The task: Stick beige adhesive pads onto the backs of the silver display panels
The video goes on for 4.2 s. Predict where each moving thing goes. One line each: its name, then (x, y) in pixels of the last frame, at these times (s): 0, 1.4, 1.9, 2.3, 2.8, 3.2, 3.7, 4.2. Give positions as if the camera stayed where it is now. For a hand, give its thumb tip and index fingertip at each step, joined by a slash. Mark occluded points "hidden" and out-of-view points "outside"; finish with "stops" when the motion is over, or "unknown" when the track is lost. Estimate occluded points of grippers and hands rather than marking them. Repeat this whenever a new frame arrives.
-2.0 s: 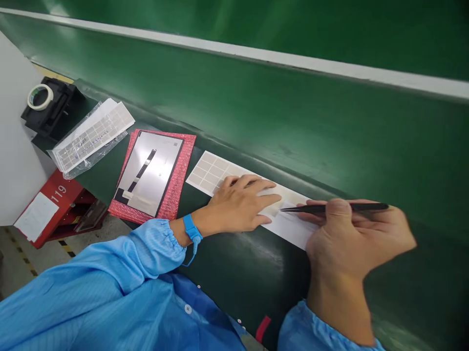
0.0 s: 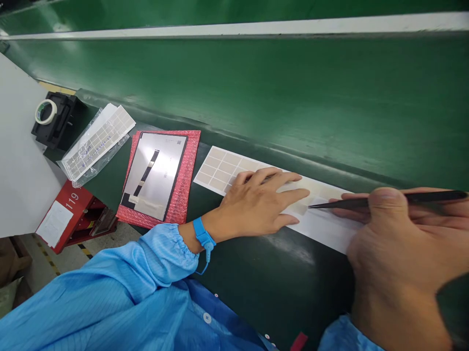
black tweezers: (385, 201) (386, 203) outside outside outside outside outside outside
beige adhesive pad: (300, 208) (305, 202) (361, 196) (433, 181) (453, 150) (461, 145) outside outside
left hand: (292, 216)/(304, 196) (290, 215)/(306, 195) (278, 202)/(289, 183) (301, 210)/(303, 196) (324, 212)/(333, 197) (328, 208)/(341, 200) (352, 227)/(358, 223) (334, 242)/(354, 246)
right hand: (364, 201)/(390, 199) (372, 194)/(387, 205) outside outside outside outside outside outside

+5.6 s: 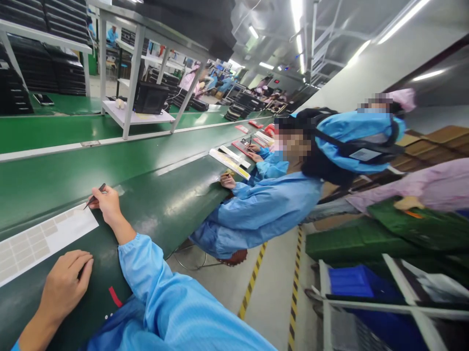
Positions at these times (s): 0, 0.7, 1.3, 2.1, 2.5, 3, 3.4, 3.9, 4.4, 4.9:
left hand: (90, 261)/(93, 258) (90, 260)/(92, 257) (91, 260)/(93, 258) (92, 262)/(94, 258) (91, 262)/(93, 258) (91, 261)/(93, 258) (90, 261)/(93, 258) (91, 262)/(94, 258) (91, 263)/(94, 260) (91, 268)/(96, 267)

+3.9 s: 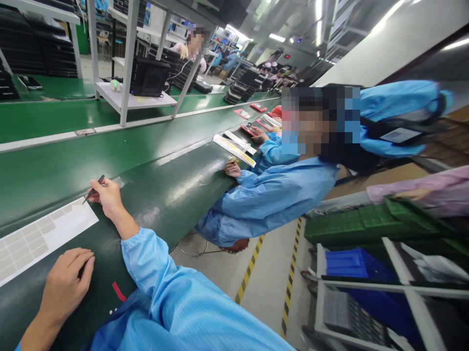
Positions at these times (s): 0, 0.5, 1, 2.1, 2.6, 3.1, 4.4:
black tweezers: (93, 189) (92, 189) (97, 196) (93, 194) (103, 199) (107, 209) (118, 218)
beige adhesive pad: (78, 203) (77, 202) (82, 208) (79, 201) (85, 209) (87, 220) (105, 224)
left hand: (91, 259)/(94, 255) (92, 260)/(94, 257) (91, 266)/(97, 265) (81, 256)/(83, 243) (79, 253)/(80, 240) (79, 257)/(83, 245) (91, 266)/(94, 254)
right hand: (90, 181)/(94, 185) (89, 180)/(94, 185) (92, 187)/(99, 192) (92, 186)/(89, 189) (105, 191)/(101, 193) (111, 199)/(106, 203) (125, 204)/(119, 211)

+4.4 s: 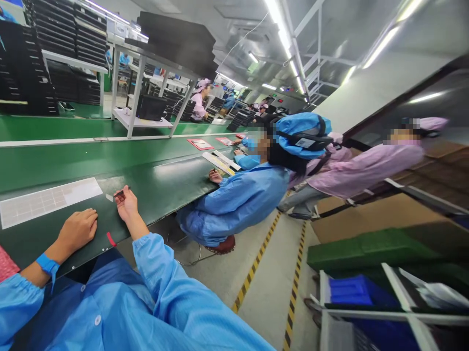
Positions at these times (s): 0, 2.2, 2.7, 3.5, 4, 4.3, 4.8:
black tweezers: (119, 195) hidden hidden (116, 183) stops
left hand: (96, 221)/(98, 217) (108, 237)/(108, 236) (40, 278)/(38, 273) (57, 243)/(62, 236) (89, 221)/(94, 215) stops

